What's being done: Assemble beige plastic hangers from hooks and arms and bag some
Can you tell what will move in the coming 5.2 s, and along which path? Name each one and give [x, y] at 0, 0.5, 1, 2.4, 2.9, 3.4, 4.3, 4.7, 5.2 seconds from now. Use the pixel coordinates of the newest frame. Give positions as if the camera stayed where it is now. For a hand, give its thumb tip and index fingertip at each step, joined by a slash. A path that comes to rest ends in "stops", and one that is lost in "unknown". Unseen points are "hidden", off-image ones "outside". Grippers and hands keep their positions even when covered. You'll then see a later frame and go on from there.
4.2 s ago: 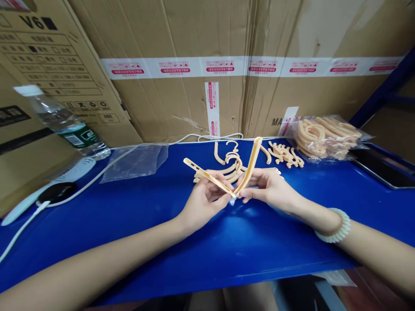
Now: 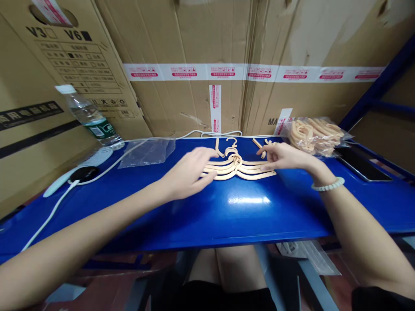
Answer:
beige hanger arm: [218, 148] [218, 148] [218, 148] [218, 148] [218, 148] [218, 148] [212, 147] [214, 161] [206, 169]
beige hanger hook: [232, 141] [232, 141] [232, 141] [232, 141] [232, 141] [232, 140] [241, 142] [239, 147] [241, 152]
right hand: [259, 169]/[258, 157] [252, 175]/[251, 162] [257, 181]/[256, 173] [256, 200]/[258, 198] [256, 200]/[258, 197] [241, 147]/[237, 145] [248, 145]/[246, 144] [239, 164]/[242, 161] [235, 170]/[235, 169]

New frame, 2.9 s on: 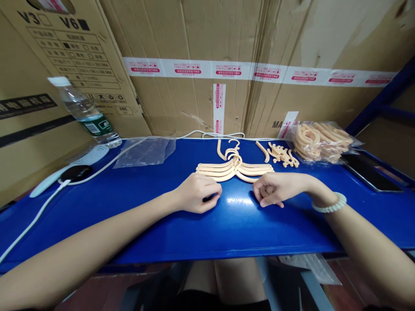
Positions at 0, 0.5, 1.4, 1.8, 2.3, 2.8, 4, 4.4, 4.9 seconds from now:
beige hanger arm: [220, 150] [220, 150] [215, 150] [217, 165] [208, 173] [211, 178] [213, 169] [207, 166] [206, 165]
beige hanger hook: [235, 143] [235, 142] [247, 146] [245, 151] [246, 157] [245, 159] [242, 164] [235, 164] [227, 158]
beige hanger arm: [264, 151] [264, 151] [264, 151] [264, 151] [264, 151] [264, 151] [264, 151] [262, 149] [254, 149]
left hand: [218, 193]/[217, 198] [214, 156]/[217, 157] [222, 158]/[221, 160] [226, 174]/[212, 164] [224, 176]/[217, 177] [228, 181]/[220, 184] [236, 185]/[224, 174] [231, 181]/[222, 173] [230, 180]/[221, 171]
right hand: [261, 209]/[262, 205] [245, 150]/[240, 147] [254, 150]/[251, 148] [244, 170]/[246, 166] [240, 175]/[238, 175] [239, 176]/[242, 178] [249, 164]/[245, 167] [269, 159]/[263, 159] [265, 144]/[262, 142]

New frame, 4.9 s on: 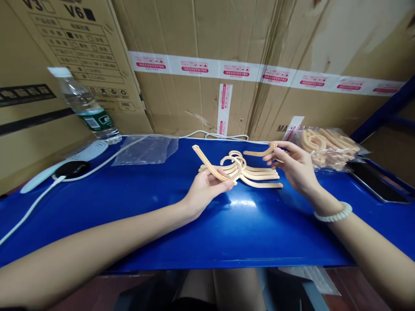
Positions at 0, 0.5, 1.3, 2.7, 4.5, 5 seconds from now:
beige plastic hanger: [242, 177] [242, 177] [242, 177] [242, 176] [235, 155] [235, 155]
beige hanger arm: [211, 168] [212, 169] [218, 174] [223, 186] [219, 160] [219, 160]
beige hanger hook: [233, 161] [226, 167] hidden [242, 168] hidden hidden
beige hanger arm: [261, 153] [261, 151] [254, 171] [257, 188] [253, 164] [253, 164]
beige plastic hanger: [245, 173] [245, 173] [245, 173] [242, 172] [235, 151] [235, 151]
beige plastic hanger: [245, 168] [245, 168] [245, 168] [242, 166] [235, 147] [235, 147]
left hand: [235, 184]/[225, 174] [238, 186]/[228, 178] [240, 195]/[233, 186] [214, 183]/[210, 183] unknown
right hand: [273, 148]/[269, 145] [252, 174]/[251, 165] [243, 195]/[244, 188] [266, 191]/[268, 188] [192, 217]/[201, 219] unknown

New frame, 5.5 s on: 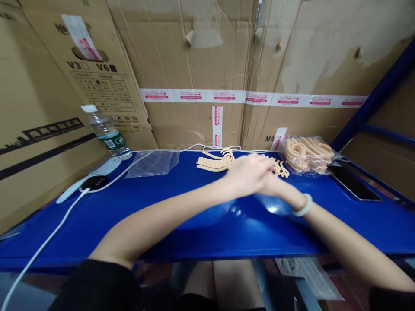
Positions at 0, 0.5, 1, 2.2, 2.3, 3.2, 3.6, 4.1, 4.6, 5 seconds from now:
beige hanger arm: [211, 169] [212, 169] [212, 172] [210, 174] [210, 175] [208, 173] [208, 174] [210, 173] [209, 179] [208, 186]
beige hanger hook: hidden hidden hidden hidden hidden hidden hidden [223, 148] [224, 164] [222, 170]
beige hanger arm: [243, 171] [243, 171] [242, 174] [239, 179] [239, 182] [236, 177] [238, 177] [239, 172] [240, 177] [240, 190]
small beige hanger clip: hidden hidden [273, 163] [269, 154] [268, 154] [259, 163] [261, 162] [267, 160] [269, 156] [265, 184]
left hand: [267, 171]/[272, 173] [209, 178]/[211, 166] [207, 175]/[212, 170] [201, 174]/[203, 176] [201, 174]/[203, 176] [199, 173]/[202, 175] [199, 175]/[202, 177] [201, 177]/[204, 177] [195, 176]/[200, 177] [198, 180]/[199, 185]

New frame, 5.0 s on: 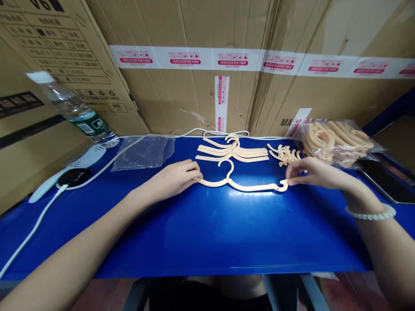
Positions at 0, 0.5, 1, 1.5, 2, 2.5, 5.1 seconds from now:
left hand: [199, 178]/[201, 182] [199, 176]/[201, 180] [198, 169]/[200, 169] [195, 172]/[195, 177] [191, 170]/[192, 172] [188, 165]/[186, 170] [218, 200]/[216, 199]
right hand: [284, 184]/[290, 182] [287, 180]/[287, 181] [294, 153]/[291, 157] [292, 179]/[293, 181] [287, 177]/[292, 180] [297, 155]/[296, 157] [270, 159]/[266, 156]

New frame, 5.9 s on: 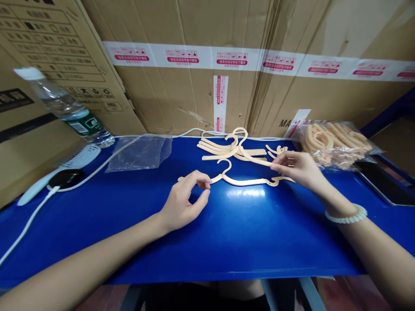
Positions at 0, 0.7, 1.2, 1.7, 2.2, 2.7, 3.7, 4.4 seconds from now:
beige plastic hanger: [238, 151] [226, 156] [226, 159] [224, 157] [226, 168] [226, 171] [225, 175] [225, 177]
beige hanger arm: [215, 179] [215, 179] [215, 179] [215, 179] [215, 179] [215, 179] hidden [207, 189]
small beige hanger clip: hidden hidden [284, 157] [292, 149] [289, 160] [286, 159] [292, 171] [276, 181]
left hand: [206, 188]/[211, 186] [204, 179]/[214, 173] [203, 180]/[214, 175] [200, 176]/[212, 171] [200, 176]/[211, 174] [201, 179]/[212, 176] [196, 180]/[198, 182] [195, 187]/[197, 185]
right hand: [269, 166]/[274, 167] [284, 158]/[282, 160] [282, 162]/[281, 158] [283, 161]/[292, 159] [276, 172]/[276, 170] [274, 173]/[276, 172] [298, 170]/[295, 165] [269, 195]/[267, 184]

